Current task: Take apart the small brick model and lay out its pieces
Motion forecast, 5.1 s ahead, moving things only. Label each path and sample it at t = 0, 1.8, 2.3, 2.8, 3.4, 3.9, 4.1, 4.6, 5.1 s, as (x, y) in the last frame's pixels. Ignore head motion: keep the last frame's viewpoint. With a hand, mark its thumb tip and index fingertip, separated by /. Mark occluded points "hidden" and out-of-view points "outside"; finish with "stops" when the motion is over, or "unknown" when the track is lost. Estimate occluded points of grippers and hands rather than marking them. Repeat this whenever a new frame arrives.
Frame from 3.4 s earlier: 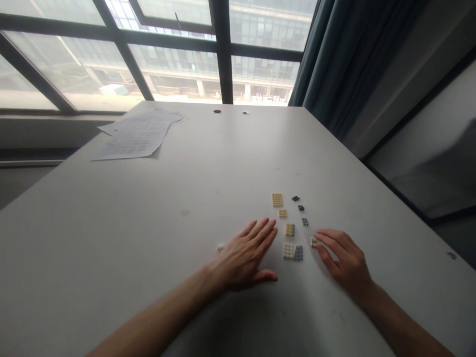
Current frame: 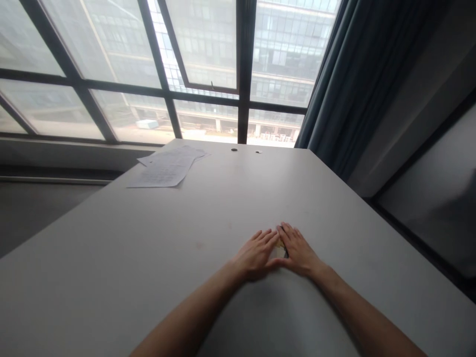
pile of small toy bricks: (280, 247) hidden hidden (181, 261) (195, 255) (191, 250) (187, 252) stops

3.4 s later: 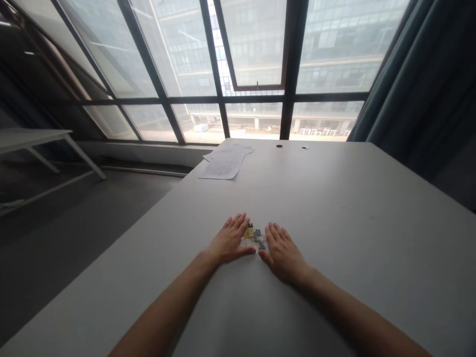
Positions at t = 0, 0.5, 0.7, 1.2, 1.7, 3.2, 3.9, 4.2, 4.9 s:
pile of small toy bricks: (254, 237) (252, 232) (249, 233) (249, 233) (249, 233) (299, 227) (299, 224) (300, 222) (302, 223)
left hand: (253, 250)/(250, 218) (254, 244)/(251, 218) (233, 220)/(229, 206) (307, 347)/(316, 276) (290, 300)/(295, 261) (296, 245)/(291, 219) (300, 239)/(300, 215) (292, 236)/(289, 210) (280, 222)/(279, 219)
right hand: (257, 248)/(262, 225) (261, 233)/(260, 219) (349, 223)/(317, 208) outside/(330, 279) (338, 305)/(327, 284) (296, 246)/(298, 216) (299, 233)/(297, 214) (305, 233)/(305, 213) (316, 242)/(313, 223)

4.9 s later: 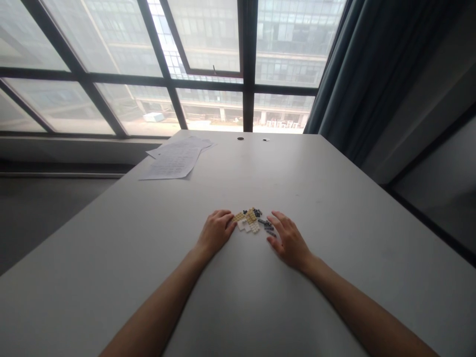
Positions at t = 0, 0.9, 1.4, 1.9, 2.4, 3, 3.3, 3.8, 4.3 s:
wide tan brick plate: hidden (236, 218) (253, 251) (256, 252) (248, 261) (257, 258) (257, 258) (255, 264) (257, 260)
left hand: (236, 222)/(236, 219) (233, 220)/(232, 221) (249, 254)/(248, 253) (247, 256)/(247, 254) (244, 252)/(246, 251) (256, 270)/(257, 273) (256, 270)/(257, 260) (255, 269)/(257, 252) (256, 269)/(255, 252)
right hand: (270, 236)/(267, 218) (270, 237)/(266, 225) (255, 256)/(255, 249) (259, 254)/(257, 248) (251, 270)/(246, 269) (261, 254)/(259, 249) (261, 255)/(261, 246) (258, 260)/(255, 244) (255, 265)/(259, 244)

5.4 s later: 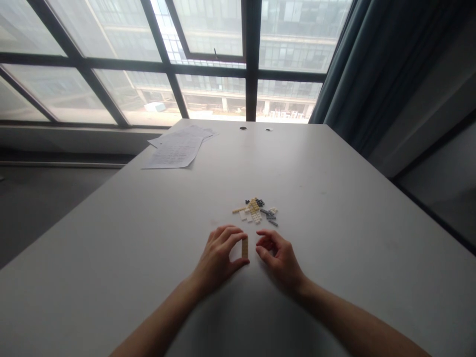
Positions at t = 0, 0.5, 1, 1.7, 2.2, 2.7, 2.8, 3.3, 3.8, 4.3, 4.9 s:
narrow tan brick strip: (238, 210) (238, 210) (238, 210) (238, 210) (238, 210) (238, 210) (238, 210) (235, 210) (239, 212) (242, 245) (244, 245)
left hand: (248, 258)/(247, 238) (241, 261)/(242, 237) (239, 257)/(242, 237) (239, 256)/(242, 238) (239, 256)/(242, 237) (239, 256)/(241, 238) (238, 255)/(241, 237) (238, 255)/(241, 236) (237, 248)/(236, 237) (237, 250)/(239, 248) (237, 250)/(238, 250)
right hand: (259, 248)/(256, 235) (264, 241)/(260, 230) (262, 235)/(257, 226) (258, 229)/(253, 224) (256, 209)/(246, 203) (256, 207)/(248, 204) (257, 207)/(249, 203) (234, 210)/(235, 210) (240, 212)/(238, 212) (242, 253)/(247, 242) (249, 242)/(249, 247)

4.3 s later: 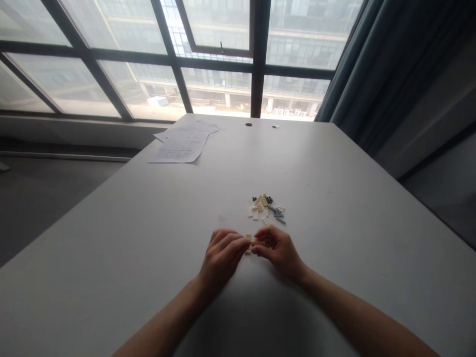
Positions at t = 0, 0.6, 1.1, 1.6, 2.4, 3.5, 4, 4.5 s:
narrow tan brick strip: (252, 242) (254, 242) (254, 244) (251, 243) (259, 247) (254, 244) (255, 247) (255, 251)
left hand: (246, 247)/(250, 245) (247, 247)/(248, 247) (249, 249)/(248, 249) (244, 244)/(246, 245) (252, 257)/(254, 255) (249, 252)/(254, 248) (250, 252)/(254, 252) (247, 251)/(251, 252)
right hand: (252, 249)/(257, 239) (259, 239)/(259, 244) (259, 242)/(261, 243) (257, 249)/(258, 245) (264, 241)/(258, 237) (258, 240)/(256, 244) (262, 243)/(257, 248) (262, 247)/(257, 252)

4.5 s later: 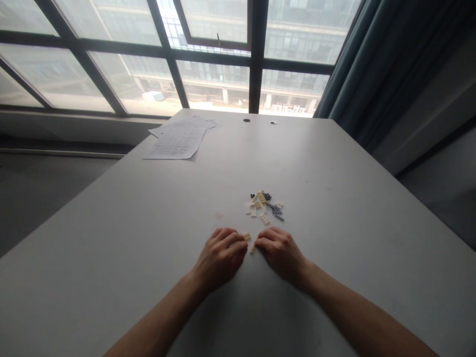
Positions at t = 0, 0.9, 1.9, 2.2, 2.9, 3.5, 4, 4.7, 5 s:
narrow tan brick strip: (253, 248) (251, 240) stops
narrow tan brick strip: hidden hidden hidden hidden hidden hidden (274, 218) (265, 234) (262, 235)
left hand: (245, 248)/(249, 249) (245, 249)/(249, 250) (245, 248)/(248, 249) (243, 246)/(246, 245) (240, 224)/(240, 217) (257, 191)/(253, 195) (270, 220)/(269, 226) (252, 230)/(255, 224) (243, 249)/(248, 241)
right hand: (260, 244)/(254, 249) (255, 248)/(250, 237) (253, 248)/(248, 236) (254, 247)/(250, 234) (279, 228)/(275, 222) (284, 227)/(281, 224) (279, 221)/(279, 219) (267, 242)/(266, 236) (263, 241)/(261, 237)

